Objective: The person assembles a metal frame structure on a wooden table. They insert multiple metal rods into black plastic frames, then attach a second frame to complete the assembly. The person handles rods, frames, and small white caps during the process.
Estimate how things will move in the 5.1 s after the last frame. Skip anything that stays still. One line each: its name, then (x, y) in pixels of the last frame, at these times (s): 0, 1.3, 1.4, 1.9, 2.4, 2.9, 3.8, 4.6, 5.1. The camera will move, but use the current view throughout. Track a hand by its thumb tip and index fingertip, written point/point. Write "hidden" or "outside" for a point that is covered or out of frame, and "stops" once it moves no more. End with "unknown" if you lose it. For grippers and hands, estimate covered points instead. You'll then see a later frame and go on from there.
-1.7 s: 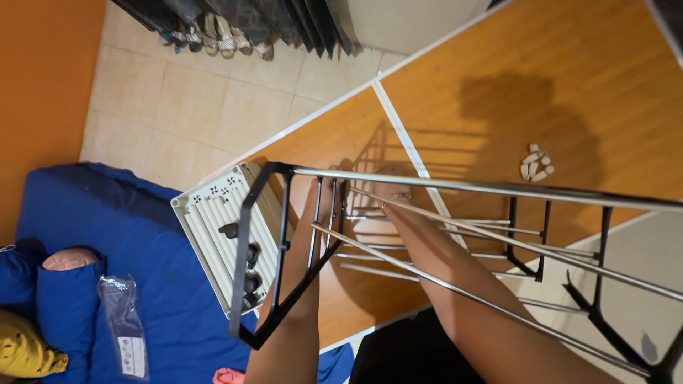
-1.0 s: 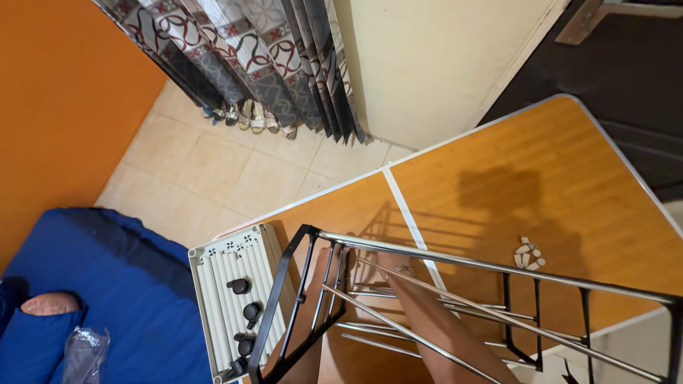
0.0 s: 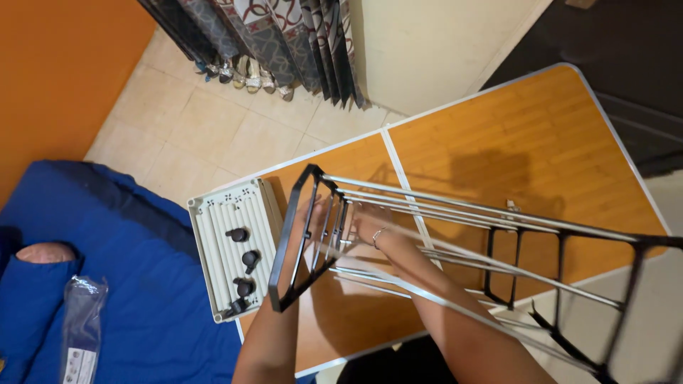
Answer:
metal rod rack with black end frame: (464, 256) (472, 265) (469, 264) (476, 269) (480, 289) (480, 285) (463, 276) (466, 336) (472, 304)
black plastic side frame: (307, 235) (308, 243) (306, 242) (309, 241) (309, 256) (308, 254) (300, 253) (299, 288) (302, 243)
silver metal rod: (454, 304) (454, 304) (454, 304) (460, 313) (467, 335) (467, 337) (456, 357) (470, 361) (445, 338)
left hand: (318, 213)/(316, 201) (318, 277)/(324, 277) (315, 277)/(320, 277) (293, 273)/(317, 261) (289, 302)/(301, 280) (324, 319)/(321, 304) (324, 312)/(320, 302) (291, 343)/(288, 328) (282, 292)/(278, 272)
right hand: (357, 222)/(357, 211) (405, 271)/(408, 254) (384, 290)/(393, 263) (392, 320)/(379, 306) (398, 349)/(386, 339) (397, 351)/(388, 343) (402, 377)/(395, 367) (398, 370)/(389, 361) (377, 332)/(369, 322)

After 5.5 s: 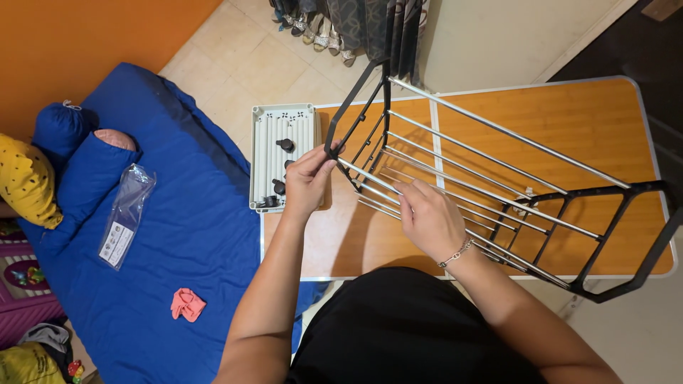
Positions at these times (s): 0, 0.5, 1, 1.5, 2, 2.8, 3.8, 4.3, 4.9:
metal rod rack with black end frame: (486, 187) (488, 184) (493, 184) (485, 176) (485, 172) (502, 185) (502, 196) (499, 195) (486, 189)
black plastic side frame: (362, 119) (364, 118) (369, 117) (371, 116) (380, 115) (384, 122) (378, 133) (377, 132) (362, 132)
silver metal rod: (454, 224) (452, 221) (463, 220) (488, 226) stops
left hand: (334, 161)/(337, 143) (335, 159)/(335, 141) (340, 160)/(340, 144) (344, 159)/(342, 146) (354, 156)/(354, 141) (344, 152)/(358, 152) (342, 140)/(367, 127) (341, 139)/(369, 128) (307, 143)/(354, 126)
right hand: (402, 197)/(396, 187) (401, 196)/(395, 183) (408, 199)/(396, 181) (396, 205)/(395, 178) (450, 174)/(447, 165) (435, 164)/(431, 159) (429, 157)/(429, 165) (424, 161)/(422, 163) (426, 168)/(438, 132)

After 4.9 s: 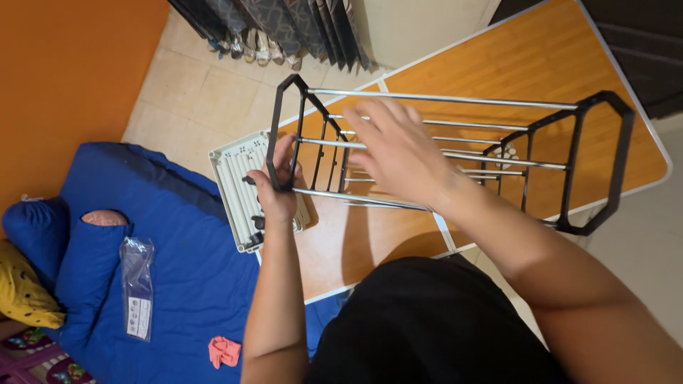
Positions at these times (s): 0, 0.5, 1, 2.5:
silver metal rod: (470, 172) (470, 172) (435, 167) (421, 149)
left hand: (245, 172)/(291, 136) (261, 178)/(301, 166) (313, 164)/(311, 151) (315, 159)/(317, 150)
right hand: (362, 160)/(358, 121) (409, 191)/(395, 183) (381, 171)/(374, 169) (374, 162)/(359, 150)

